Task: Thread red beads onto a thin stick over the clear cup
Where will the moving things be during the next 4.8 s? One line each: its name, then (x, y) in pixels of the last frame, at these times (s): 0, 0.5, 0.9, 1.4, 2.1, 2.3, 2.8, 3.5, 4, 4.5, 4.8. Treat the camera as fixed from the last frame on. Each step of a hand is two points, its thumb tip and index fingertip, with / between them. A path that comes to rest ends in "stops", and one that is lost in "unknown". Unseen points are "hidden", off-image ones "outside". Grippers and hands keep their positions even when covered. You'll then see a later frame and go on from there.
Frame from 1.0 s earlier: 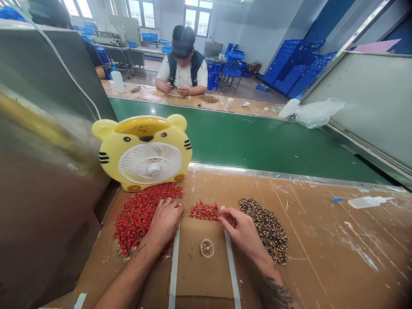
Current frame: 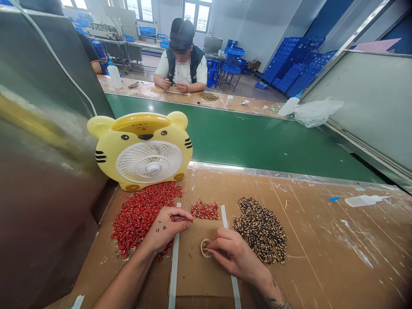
thin wooden stick: (206, 249) (206, 248) (207, 249) (210, 228) (208, 228) (216, 232) (209, 247) stops
small red bead: (191, 221) (194, 222) (195, 223) (198, 226) (199, 228) (199, 228) (199, 226) (199, 225) (198, 224) (201, 224) (201, 225)
black and gold bead: hidden hidden hidden hidden hidden hidden hidden hidden (226, 212) (205, 224) (203, 225)
left hand: (193, 225)/(193, 220) (195, 225)/(195, 221) (196, 226)/(196, 221) (200, 229)/(201, 225) (202, 232)/(203, 228) (202, 231)/(202, 227) (200, 228)/(200, 224) (200, 226)/(200, 223) (200, 226)/(200, 223) (198, 226)/(204, 227) (196, 228)/(205, 228)
right hand: (211, 248)/(212, 254) (212, 243)/(217, 254) (213, 245)/(218, 255) (219, 225)/(222, 236) (217, 225)/(221, 235) (223, 229)/(228, 239) (246, 219)/(241, 220) (238, 217)/(233, 221) (229, 215)/(225, 219) (205, 226)/(205, 222) (203, 227)/(204, 223)

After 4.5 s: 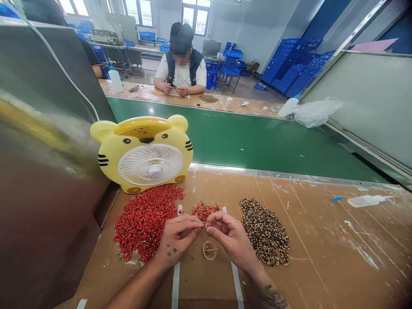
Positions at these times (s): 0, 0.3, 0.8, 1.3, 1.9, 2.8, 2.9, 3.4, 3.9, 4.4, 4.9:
thin wooden stick: (211, 250) (211, 250) (211, 250) (211, 250) (211, 250) (211, 250) (211, 250) (211, 250) (211, 250) (210, 246) (215, 242)
left hand: (199, 228)/(206, 229) (198, 229)/(207, 230) (201, 234)/(207, 230) (199, 229)/(202, 227) (199, 228)/(201, 226) (194, 207)/(199, 209) (198, 207)/(204, 209) (175, 212)/(179, 216) (182, 209)/(183, 217) (198, 223)/(196, 222) (197, 230)/(197, 226)
right hand: (206, 228)/(207, 223) (205, 229)/(206, 224) (204, 230)/(208, 226) (203, 229)/(204, 226) (207, 229)/(204, 232) (229, 221)/(226, 221) (228, 223)/(224, 222) (219, 248)/(219, 246) (216, 250)/(214, 255) (215, 244)/(218, 254) (223, 239)/(223, 246)

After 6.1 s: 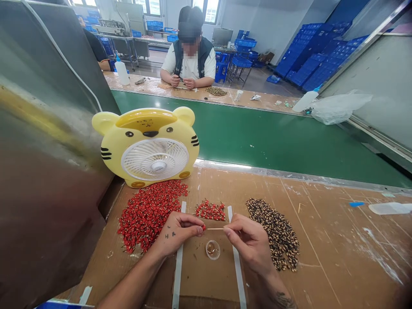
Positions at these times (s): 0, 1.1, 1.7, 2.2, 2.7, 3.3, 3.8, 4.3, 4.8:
thin wooden stick: (216, 229) (217, 233) (220, 238) (213, 249) stops
left hand: (204, 230)/(205, 227) (204, 232)/(205, 229) (204, 232)/(204, 229) (203, 231)/(203, 228) (202, 227)/(203, 223) (201, 226)/(204, 224) (199, 226)/(204, 224) stops
right hand: (228, 228)/(229, 238) (228, 232)/(229, 241) (228, 236)/(231, 246) (250, 218)/(249, 224) (245, 218)/(244, 223) (211, 226)/(207, 228) (207, 227)/(204, 231) (205, 226)/(200, 226) (204, 226)/(203, 233)

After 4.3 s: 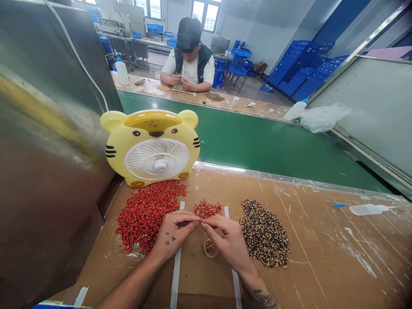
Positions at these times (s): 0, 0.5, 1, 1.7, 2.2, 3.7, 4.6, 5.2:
thin wooden stick: (211, 247) (211, 247) (211, 247) (211, 247) (213, 246) (211, 244) (214, 230) (221, 240)
small red bead: (200, 222) (199, 224) (221, 209) hidden hidden hidden hidden hidden
small red bead: hidden hidden hidden hidden (198, 212) (200, 231) (202, 229) (204, 228)
left hand: (197, 223)/(203, 222) (196, 224)/(201, 223) (188, 213)/(195, 208) (180, 207)/(182, 214) (195, 212)/(199, 213) (201, 233)/(202, 227) (204, 233)/(205, 230) (204, 232)/(206, 228)
right hand: (204, 224)/(199, 225) (204, 224)/(202, 231) (224, 211)/(220, 216) (230, 222)/(228, 227) (216, 242)/(218, 250) (217, 242)/(219, 252) (224, 229)/(224, 236) (227, 235)/(231, 245)

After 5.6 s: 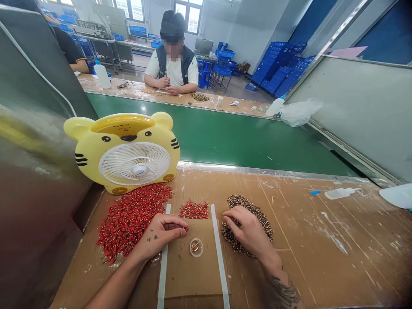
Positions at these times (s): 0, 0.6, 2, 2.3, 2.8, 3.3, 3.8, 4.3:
black and gold bead: hidden hidden hidden (216, 220) (221, 220) (195, 223) (189, 225) hidden
right hand: (225, 217)/(223, 221) (225, 221)/(223, 227) (228, 218)/(225, 222) (219, 221)/(215, 222) (225, 222)/(218, 222) (195, 226)/(192, 226) (191, 226)/(188, 227) (191, 228)/(184, 226)

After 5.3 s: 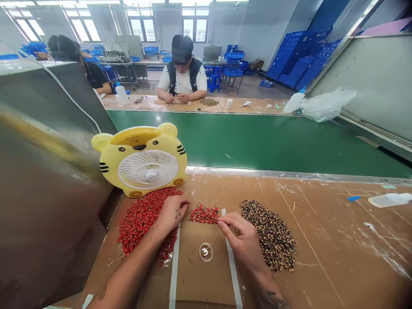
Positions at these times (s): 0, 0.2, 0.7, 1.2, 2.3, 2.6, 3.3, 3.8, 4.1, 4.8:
thin wooden stick: (207, 251) (207, 251) (207, 251) (207, 251) (205, 249) (206, 249) (204, 251) (203, 230) (201, 230) (206, 252)
small red bead: hidden hidden hidden hidden hidden (192, 220) (193, 230) stops
left hand: (187, 206)/(193, 208) (191, 204)/(197, 206) (175, 206)/(174, 211) (178, 205)/(179, 210) (180, 207)/(182, 214) (191, 223)/(192, 221) (193, 234)/(195, 232) stops
right hand: (222, 222)/(218, 225) (222, 224)/(217, 228) (211, 244)/(210, 246) (216, 249)/(214, 252) (208, 248)/(208, 252) (211, 247)/(211, 253) (209, 246)/(214, 257) (213, 227)/(216, 238) (210, 227)/(212, 236) (239, 248)/(238, 254)

